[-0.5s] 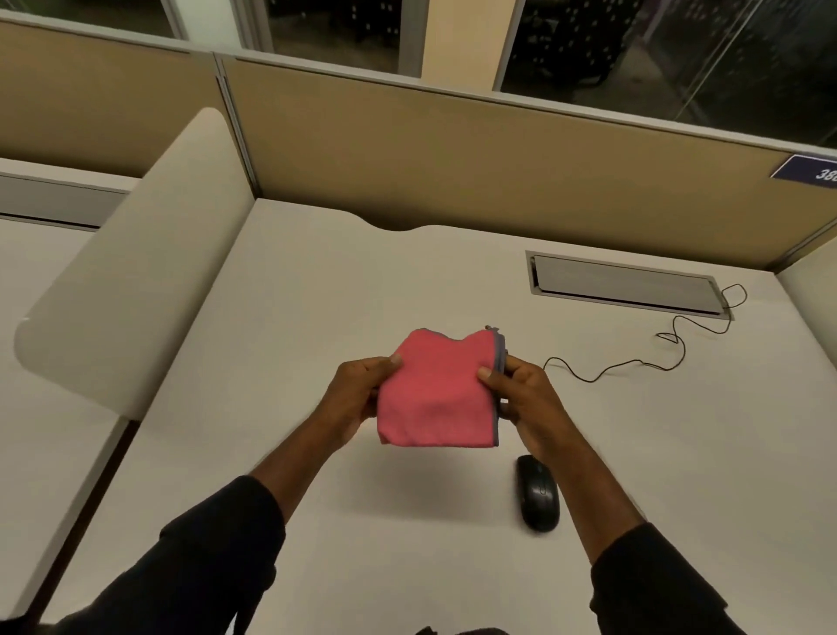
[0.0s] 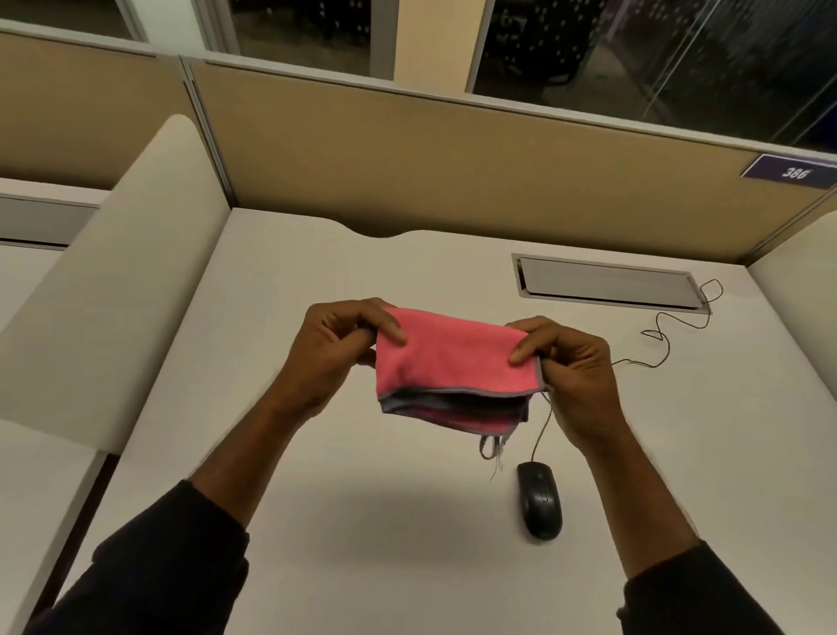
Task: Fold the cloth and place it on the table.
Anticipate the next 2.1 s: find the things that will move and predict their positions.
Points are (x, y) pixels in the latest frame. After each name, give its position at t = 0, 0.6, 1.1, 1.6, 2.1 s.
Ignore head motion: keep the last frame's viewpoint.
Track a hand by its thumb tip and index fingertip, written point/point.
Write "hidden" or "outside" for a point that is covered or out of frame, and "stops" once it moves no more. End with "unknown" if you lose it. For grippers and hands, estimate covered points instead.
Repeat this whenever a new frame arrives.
pink cloth with grey trim: (458, 368) (442, 376) (402, 364) (367, 304) (362, 314)
left hand: (377, 330)/(405, 338) (364, 313)/(406, 335) (361, 340)/(367, 341) (331, 288)/(329, 278) (322, 305)/(324, 290)
right hand: (524, 366)/(510, 359) (478, 355)/(476, 366) (436, 351)/(436, 350) (393, 292)/(399, 283) (398, 306)/(404, 292)

